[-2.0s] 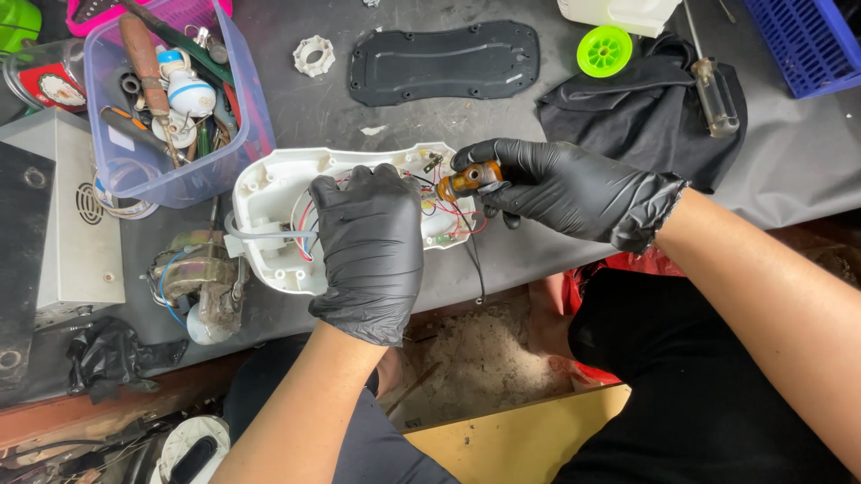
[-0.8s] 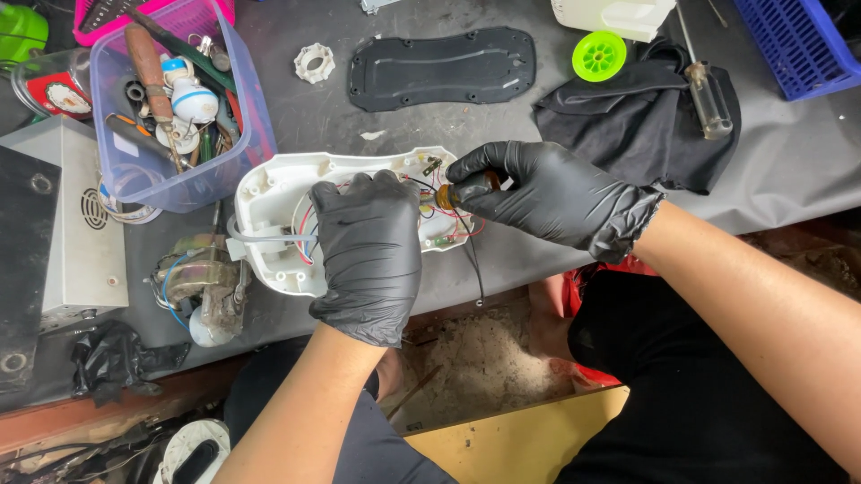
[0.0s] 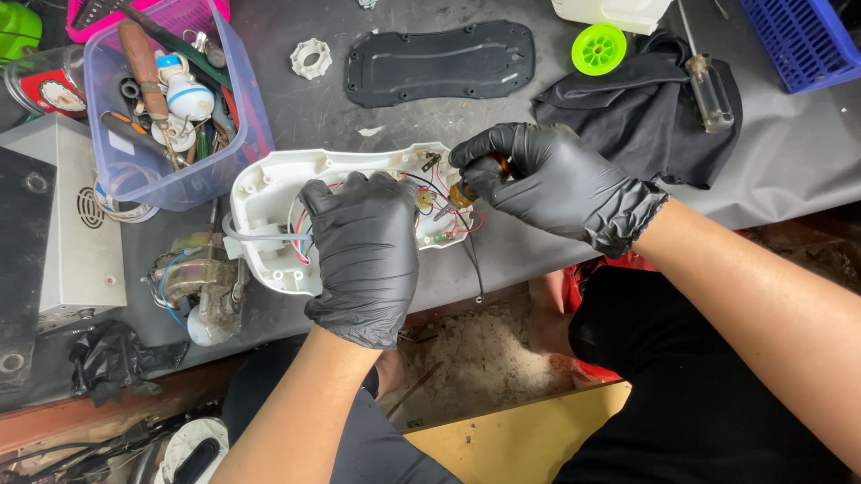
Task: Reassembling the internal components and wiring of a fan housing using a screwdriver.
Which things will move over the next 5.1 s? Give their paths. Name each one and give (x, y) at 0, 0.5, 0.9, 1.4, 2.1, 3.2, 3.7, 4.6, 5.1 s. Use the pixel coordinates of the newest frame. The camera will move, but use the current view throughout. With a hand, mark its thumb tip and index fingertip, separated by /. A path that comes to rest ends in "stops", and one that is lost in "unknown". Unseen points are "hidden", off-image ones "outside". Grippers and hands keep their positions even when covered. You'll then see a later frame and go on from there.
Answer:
short amber-handled screwdriver: (467, 190) (464, 134) (468, 143) (488, 137) (488, 145) outside outside outside (435, 170)
left hand: (378, 222)/(393, 205) (350, 222)/(378, 219) (404, 199)/(427, 175) (439, 195)/(451, 185) (453, 188)/(467, 190) (542, 298)/(528, 268) (525, 273)/(531, 270) (538, 310)/(527, 272) (539, 319)/(525, 292)
right hand: (475, 177)/(457, 167) (482, 139)/(495, 132) (490, 160)/(459, 116) (440, 168)/(450, 167) (453, 181)/(457, 170) outside outside (469, 2)/(475, 3) (432, 141)/(441, 142)

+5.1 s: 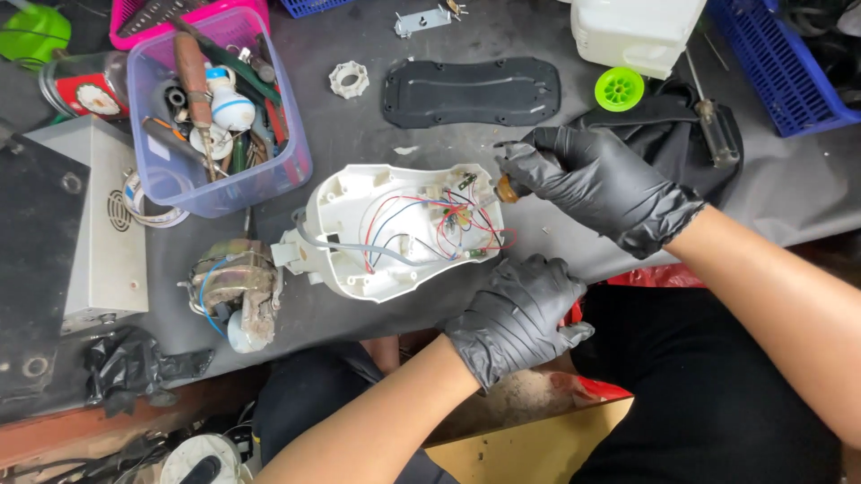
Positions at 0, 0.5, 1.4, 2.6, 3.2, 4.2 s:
short amber-handled screwdriver: (509, 188) (516, 199) (512, 201) (509, 206) (524, 203) (520, 195)
left hand: (588, 332)/(571, 307) (574, 301)/(551, 301) (574, 296)/(557, 297) unknown
right hand: (511, 162)/(515, 164) (530, 191)/(521, 182) (520, 185)/(517, 176) (516, 223)/(503, 192) (523, 214)/(509, 194) (526, 199)/(502, 174)

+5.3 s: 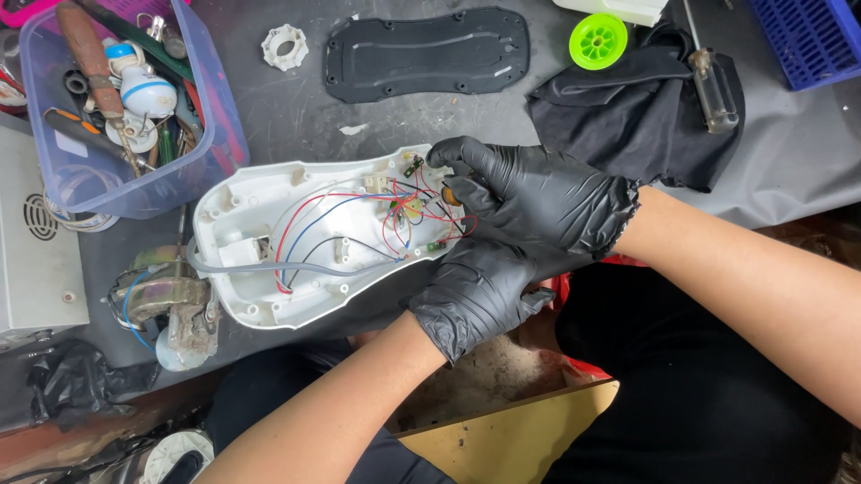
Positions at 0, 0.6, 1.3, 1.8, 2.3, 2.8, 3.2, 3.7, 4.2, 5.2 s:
left hand: (472, 258)/(462, 258) (471, 256)/(460, 255) (469, 255)/(459, 253) (469, 256)/(459, 254) (473, 256)/(463, 253) (462, 256)/(453, 253) (461, 256)/(453, 252) (463, 255)/(454, 251) (465, 251)/(457, 247) (470, 246)/(463, 240)
right hand: (475, 217)/(438, 167) (460, 176)/(438, 162) (441, 211)/(431, 179) (446, 156)/(443, 173) (452, 179)/(450, 145) (461, 211)/(470, 188) (461, 200)/(443, 173) (448, 217)/(428, 180) (462, 196)/(442, 175) (469, 179)/(447, 148)

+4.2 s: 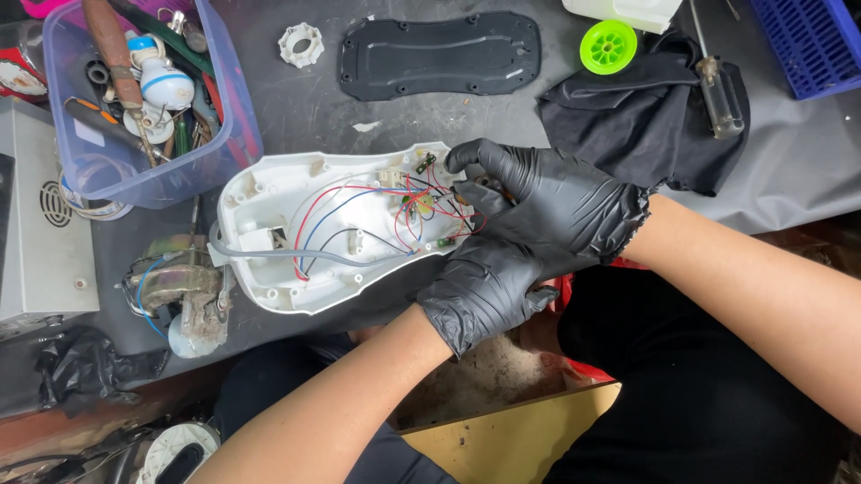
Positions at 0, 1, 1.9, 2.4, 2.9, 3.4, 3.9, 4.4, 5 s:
left hand: (470, 250)/(463, 246) (476, 246)/(468, 240) (542, 288)/(526, 275) (547, 295)/(519, 286) stops
right hand: (476, 191)/(457, 170) (483, 174)/(462, 144) (475, 184)/(462, 167) (469, 194)/(460, 158) (471, 190)/(455, 182) (471, 179)/(457, 163) (473, 179)/(459, 167) (471, 166)/(461, 154) (475, 173)/(459, 166)

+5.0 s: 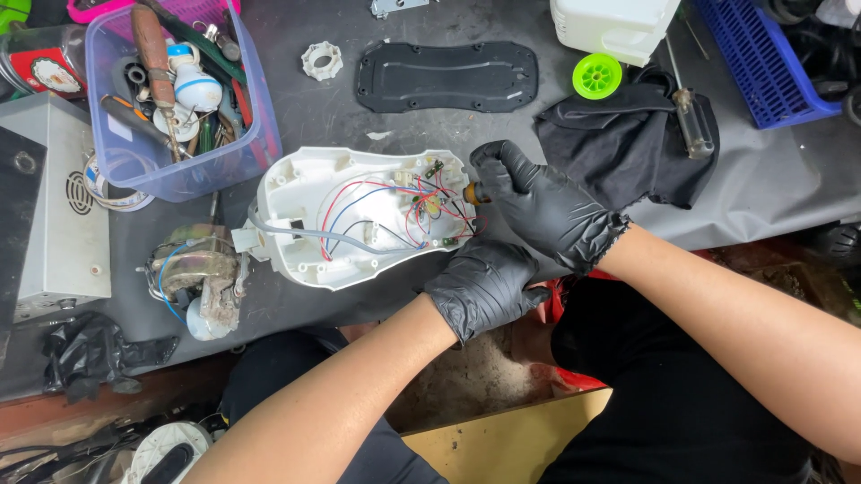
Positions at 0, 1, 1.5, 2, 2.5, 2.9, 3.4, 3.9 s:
left hand: (547, 290)/(524, 282) (548, 295)/(527, 282) (550, 294)/(530, 280) (550, 291)/(531, 278) (546, 290)/(524, 286) (545, 289)/(526, 281) (552, 289)/(542, 274) (547, 293)/(532, 280)

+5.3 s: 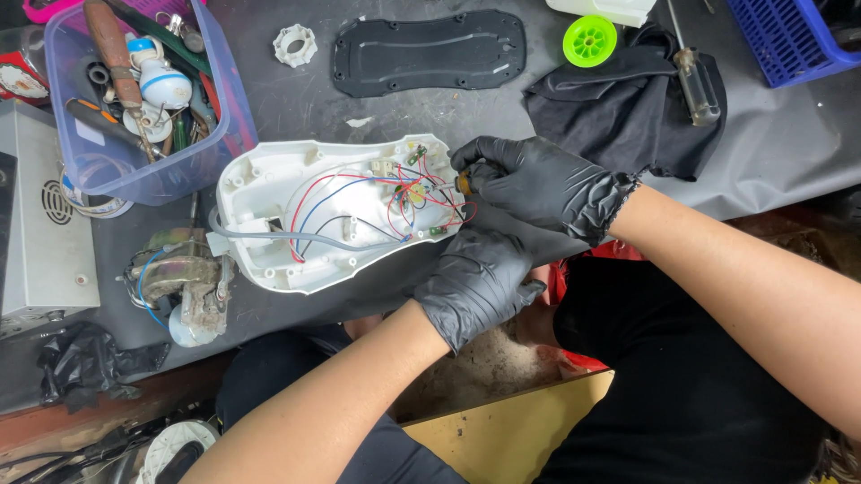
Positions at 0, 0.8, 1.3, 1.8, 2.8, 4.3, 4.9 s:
short amber-handled screwdriver: (465, 184) (470, 179) (471, 177) (480, 124) (477, 111) stops
left hand: (541, 280)/(514, 272) (543, 289)/(516, 280) (540, 293)/(514, 284) (538, 293)/(512, 284) (537, 294)/(511, 286) (543, 308)/(515, 298) (551, 291)/(513, 258)
right hand: (480, 168)/(456, 157) (486, 170)/(466, 161) (480, 170)/(462, 162) (494, 126)/(485, 109) (436, 187)/(435, 179) (472, 164)/(468, 160) (451, 86)/(458, 64)

